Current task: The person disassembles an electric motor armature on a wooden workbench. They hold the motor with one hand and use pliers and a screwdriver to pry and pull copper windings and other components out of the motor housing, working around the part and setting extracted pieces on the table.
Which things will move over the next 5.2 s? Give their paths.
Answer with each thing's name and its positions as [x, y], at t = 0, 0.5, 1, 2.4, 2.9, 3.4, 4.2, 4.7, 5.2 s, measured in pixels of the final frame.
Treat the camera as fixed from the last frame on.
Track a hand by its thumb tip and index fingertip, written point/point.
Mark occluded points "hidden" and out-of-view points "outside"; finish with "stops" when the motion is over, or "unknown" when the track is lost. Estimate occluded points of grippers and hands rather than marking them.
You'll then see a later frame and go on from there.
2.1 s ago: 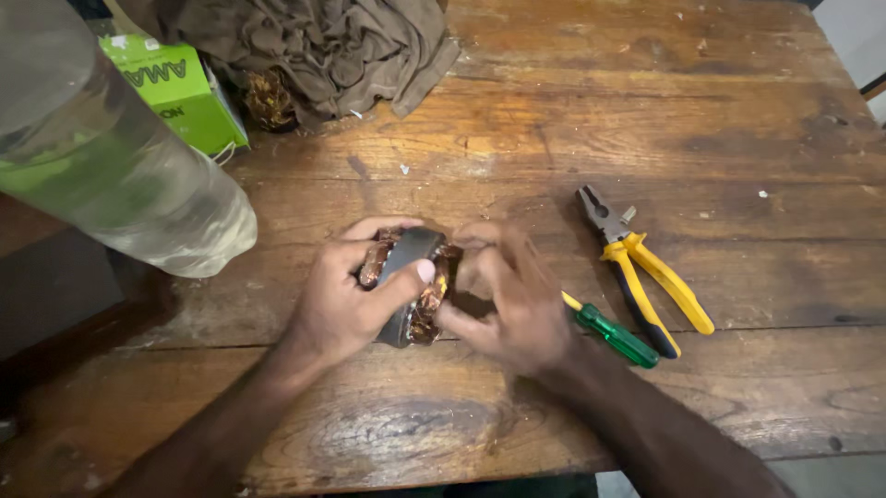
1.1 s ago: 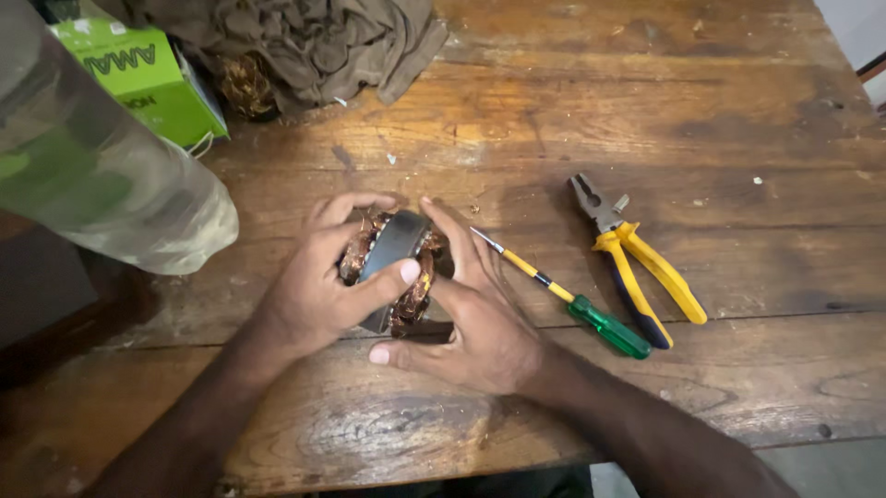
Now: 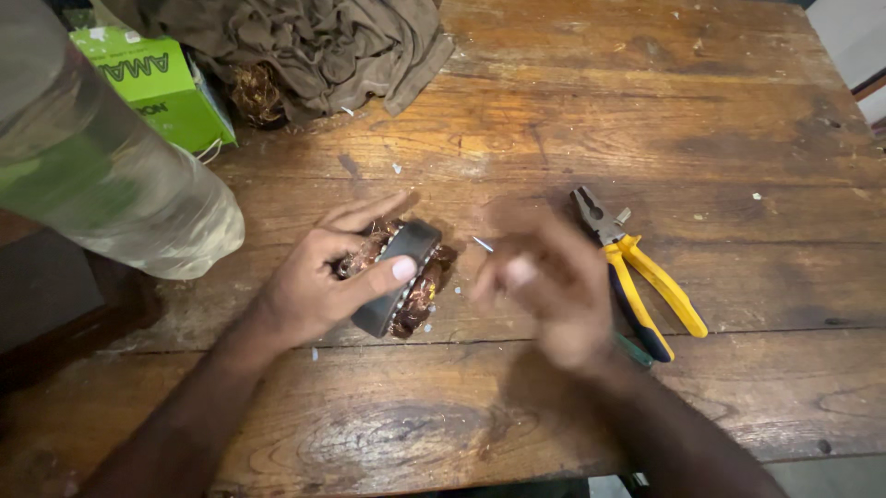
yellow-handled pliers: [629, 264] [629, 264] [629, 264] [611, 264] [630, 264] [496, 400] [470, 363] [465, 336] [461, 334]
left hand: [402, 277]/[396, 281] [397, 278]/[425, 249] [395, 281]/[424, 256] [391, 251]/[392, 281] [388, 254]/[391, 285] [389, 257]/[401, 279] [401, 259]/[412, 278] [385, 238]/[401, 266] [390, 240]/[410, 259]
right hand: [507, 262]/[484, 210] [562, 182]/[527, 177] [471, 247]/[492, 189] [593, 260]/[628, 237] [633, 290]/[670, 288] [527, 432]/[495, 426] [486, 388]/[478, 408] [493, 389]/[507, 372] [504, 365]/[508, 343]

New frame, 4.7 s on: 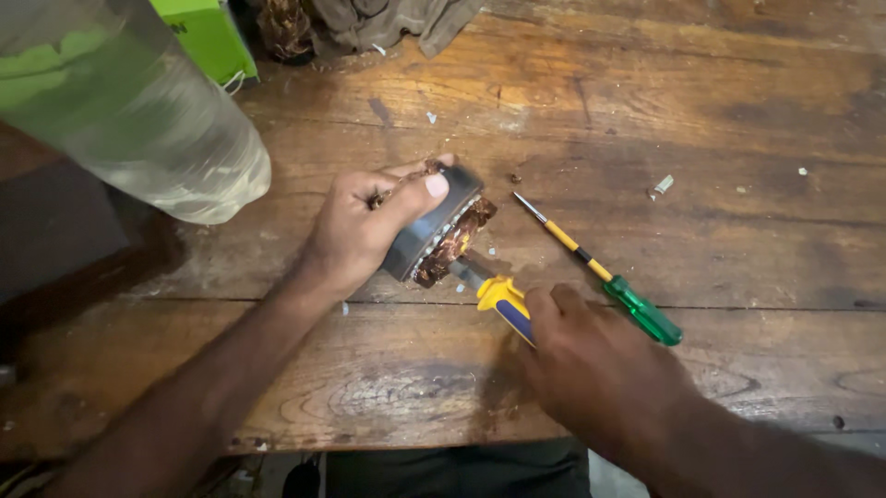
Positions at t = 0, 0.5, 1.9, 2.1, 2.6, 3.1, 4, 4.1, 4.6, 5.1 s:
gray motor stator with copper windings: [435, 225] [437, 230] [437, 230] [434, 227] [429, 219] [427, 219] [422, 229] [422, 229] [420, 228] [419, 217]
yellow-handled pliers: [504, 299] [506, 297] [487, 307] [488, 292] [500, 286] [525, 321] [650, 208] stops
left hand: [432, 191]/[444, 223] [436, 194]/[452, 216] [433, 196]/[439, 224] [433, 185]/[437, 221] [421, 174]/[432, 207] [419, 182]/[415, 220] [407, 217]/[419, 225] [406, 215]/[425, 227] [405, 208]/[444, 199] [398, 190]/[398, 182]
right hand: [528, 353]/[543, 337] [545, 331]/[551, 309] [484, 318]/[477, 342] [492, 329]/[507, 316] [510, 334]/[504, 297] [547, 348]/[515, 339] [635, 245]/[650, 222] [626, 234]/[653, 216] [480, 250]/[489, 184] [467, 258]/[461, 233]

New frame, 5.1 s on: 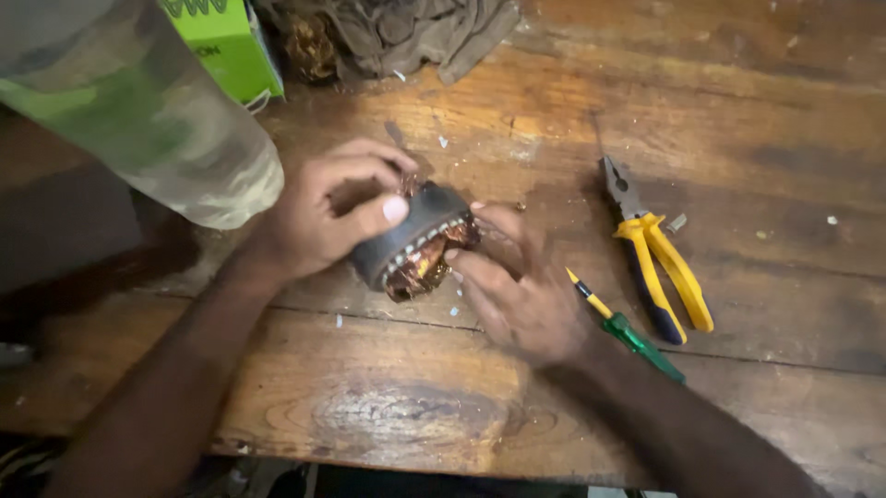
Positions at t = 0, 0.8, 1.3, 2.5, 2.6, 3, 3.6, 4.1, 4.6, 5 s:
gray motor stator with copper windings: [414, 238] [421, 248] [426, 253] [442, 208] [448, 211] [464, 233] [478, 205] [471, 208] [482, 204] [487, 209]
left hand: [393, 210]/[398, 203] [410, 215]/[420, 213] [412, 224]/[423, 216] [461, 289]/[445, 205] [457, 285]/[444, 214] [446, 304]/[437, 267] [457, 275]/[437, 237] [455, 267]/[434, 247] [481, 275]/[450, 253] [472, 296]/[445, 253]
right hand: [462, 282]/[453, 257] [397, 321]/[424, 264] [408, 323]/[433, 253] [469, 262]/[517, 167] [458, 268]/[512, 165] [457, 304]/[508, 162] [467, 276]/[508, 164] [469, 277]/[508, 164] [480, 247]/[518, 165] [495, 257]/[522, 172]

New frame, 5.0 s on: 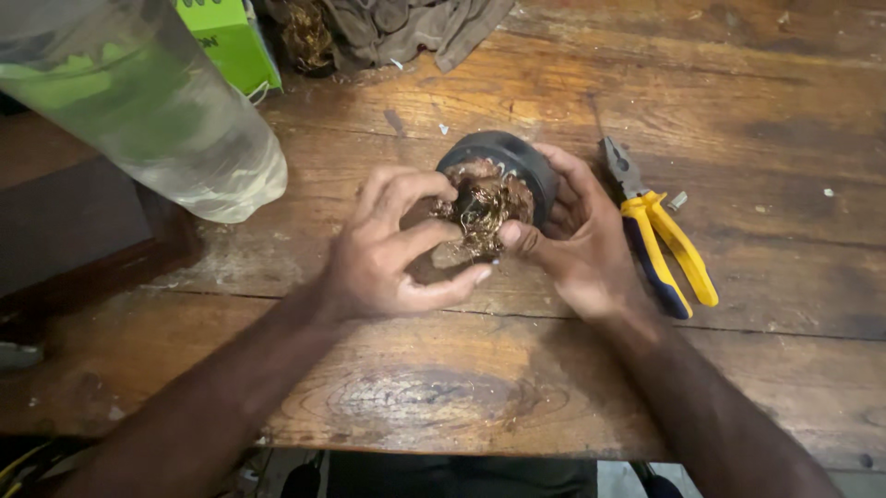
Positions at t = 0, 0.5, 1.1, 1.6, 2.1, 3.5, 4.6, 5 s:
gray motor stator with copper windings: [494, 190] [499, 185] [474, 212] [478, 199] [484, 200] [475, 208] [470, 209] [466, 208]
green-handled screwdriver with yellow shaft: [653, 333] [653, 333] [653, 333] [653, 333] [653, 333] [653, 333] [608, 293] [627, 217]
left hand: [482, 278]/[454, 236] [494, 262]/[469, 190] [484, 273]/[457, 233] [481, 266]/[453, 249] [460, 220]/[443, 156] [446, 250]/[453, 134] [472, 277]/[459, 143] [475, 272]/[463, 149]
right hand: [505, 236]/[527, 152] [509, 230]/[533, 152] [482, 284]/[517, 169] [475, 268]/[527, 162] [474, 271]/[533, 168] [481, 284]/[530, 174] [549, 271]/[569, 242] [612, 214]/[605, 228]

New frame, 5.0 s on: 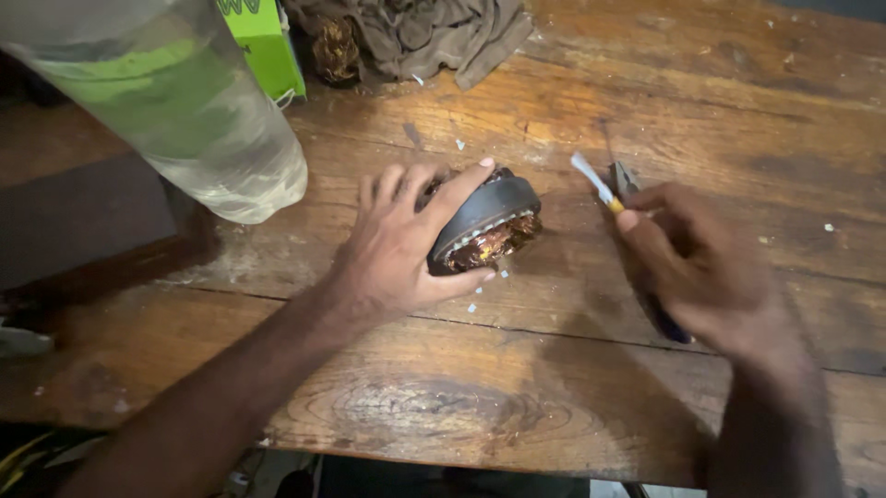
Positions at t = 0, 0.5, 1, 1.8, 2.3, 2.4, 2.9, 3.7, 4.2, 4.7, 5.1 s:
gray motor stator with copper windings: [482, 223] [485, 220] [492, 220] [503, 233] [491, 219] [491, 221] [490, 219] [492, 221] [505, 235] [499, 227] [502, 229]
green-handled screwdriver with yellow shaft: [640, 241] [638, 306] [637, 300] [651, 287] [574, 299] [569, 315] [537, 322] [605, 302] [636, 315] [629, 306] [624, 292]
left hand: [487, 285]/[483, 166] [486, 280]/[481, 161] [482, 286]/[474, 164] [497, 281]/[506, 183] [490, 283]/[483, 169] [488, 282]/[484, 169] [483, 280]/[479, 166] [494, 283]/[490, 165] [492, 296]/[516, 194] [497, 281]/[497, 183] [507, 273]/[503, 186]
right hand: [623, 236]/[615, 250] [561, 282]/[574, 275] [563, 280]/[568, 271] [552, 275]/[557, 266] [538, 300]/[534, 294] [532, 305]/[524, 296] [512, 314]/[503, 297] [587, 305]/[571, 268] [582, 301]/[565, 274] [588, 304]/[575, 275] [590, 293]/[588, 285]

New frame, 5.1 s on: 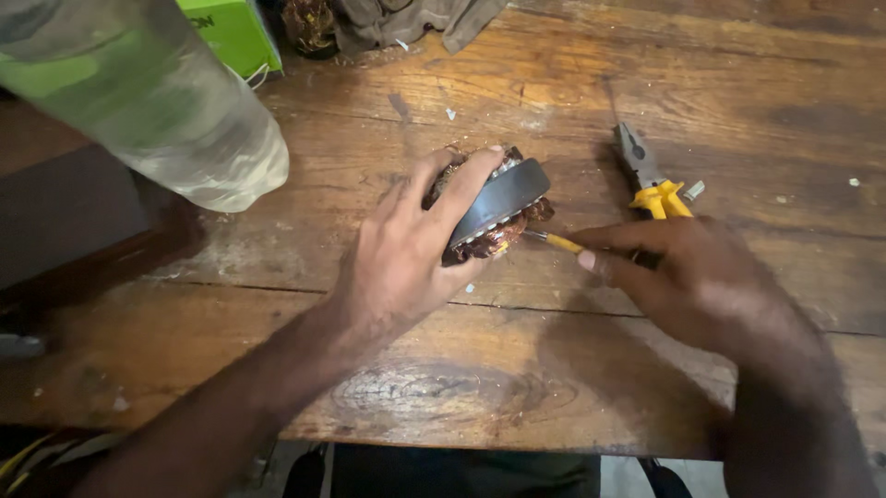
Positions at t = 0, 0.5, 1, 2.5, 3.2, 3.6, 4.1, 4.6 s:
gray motor stator with copper windings: [496, 205] [472, 191] [474, 192] [484, 202] [471, 193] stops
green-handled screwdriver with yellow shaft: [630, 266] [614, 261] [608, 260] [557, 312] [634, 265] [753, 351] stops
left hand: [504, 251]/[494, 159] [486, 253]/[457, 136] [488, 250]/[461, 137] [480, 261]/[493, 162] [475, 255]/[465, 127] [469, 260]/[468, 121] [471, 262]/[460, 125] [460, 259]/[464, 121]
right hand: [593, 268]/[592, 259] [575, 256]/[570, 257] [558, 263]/[567, 249] [530, 260]/[507, 264] [585, 249]/[578, 230] [477, 272]/[487, 217] [469, 262]/[494, 229] [491, 269]/[501, 253]

